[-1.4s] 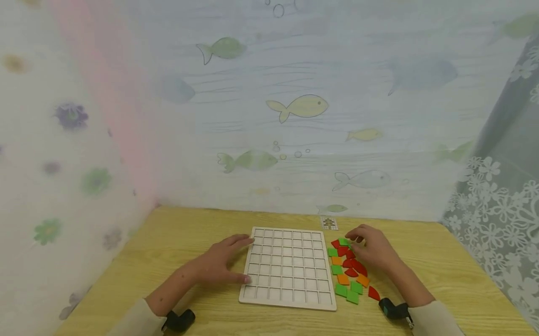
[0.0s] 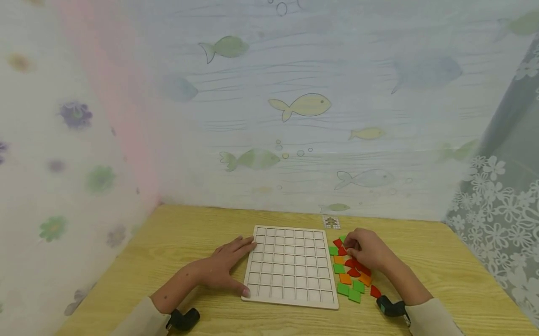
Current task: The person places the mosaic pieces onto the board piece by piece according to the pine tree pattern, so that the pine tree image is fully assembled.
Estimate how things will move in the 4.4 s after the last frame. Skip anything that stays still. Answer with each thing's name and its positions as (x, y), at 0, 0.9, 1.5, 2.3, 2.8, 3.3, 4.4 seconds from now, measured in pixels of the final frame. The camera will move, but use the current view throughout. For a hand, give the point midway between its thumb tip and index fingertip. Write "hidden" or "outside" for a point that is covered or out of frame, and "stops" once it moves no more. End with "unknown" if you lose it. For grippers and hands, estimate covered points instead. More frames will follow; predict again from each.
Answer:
small red triangle tile: hidden hidden hidden (306, 234) (293, 231) stops
right hand: (342, 250) (343, 252) (335, 242) (302, 232) (289, 228) stops

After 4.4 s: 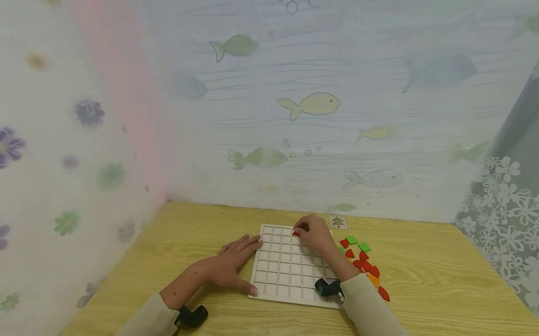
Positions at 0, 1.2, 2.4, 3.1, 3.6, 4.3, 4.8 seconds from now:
red quarter-circle tile: (344, 243) hidden (344, 244) (336, 238) (320, 239) (306, 241) (305, 242)
right hand: (293, 229) (336, 234) (341, 243) (332, 236) (317, 235) (304, 237) (302, 238)

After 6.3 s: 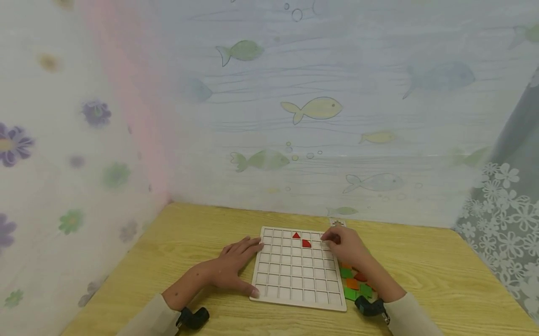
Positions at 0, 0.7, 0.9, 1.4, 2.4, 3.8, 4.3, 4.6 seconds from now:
red quarter-circle tile: (350, 258) (350, 258) (350, 258) (350, 257) (348, 252) (304, 240) (290, 238) (287, 240)
right hand: (322, 241) (341, 248) (344, 251) (346, 257) (345, 249) (301, 238) (288, 234) (285, 237)

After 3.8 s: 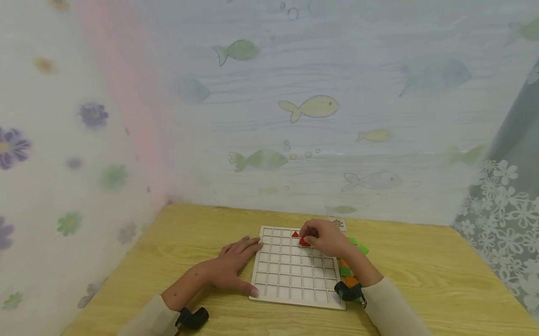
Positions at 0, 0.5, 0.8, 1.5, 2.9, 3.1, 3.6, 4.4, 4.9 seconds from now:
red quarter-circle tile: (303, 241) (290, 239) (286, 241) stops
green square tile: (341, 255) (341, 255) (341, 255) (341, 255) (341, 255) (341, 255) (343, 257) (334, 251) (318, 247)
right hand: (300, 239) (287, 235) (284, 238) (284, 241) (333, 250) (336, 252) (337, 259) (332, 248) (316, 244)

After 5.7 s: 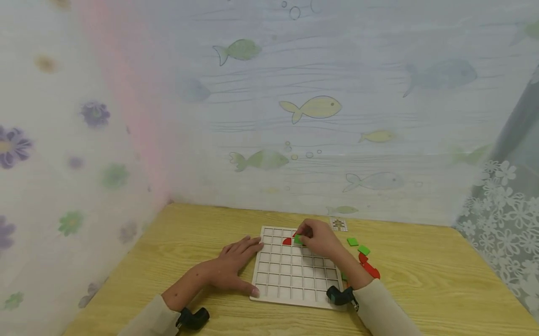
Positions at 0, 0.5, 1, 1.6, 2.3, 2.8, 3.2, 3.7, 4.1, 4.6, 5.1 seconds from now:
red quarter-circle tile: (363, 259) (363, 259) (363, 259) (363, 259) (363, 259) (363, 259) (363, 259) (362, 258) (360, 260) (354, 256) (340, 252)
right hand: (296, 237) (295, 238) (295, 240) (304, 240) (329, 246) (352, 247) (357, 252) (357, 258) (354, 261) (351, 257) (336, 251)

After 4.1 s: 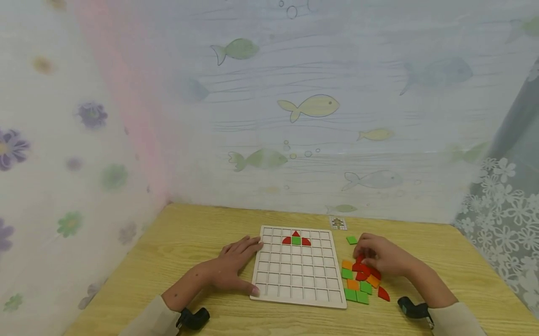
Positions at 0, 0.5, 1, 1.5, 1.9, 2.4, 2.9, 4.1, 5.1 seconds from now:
red quarter-circle tile: (360, 259) (354, 255) (340, 251) (327, 248) (318, 243) (316, 249) stops
right hand: (354, 259) (350, 255) (336, 250) (324, 249) (314, 242) (312, 247) (312, 248) (317, 246) (342, 252)

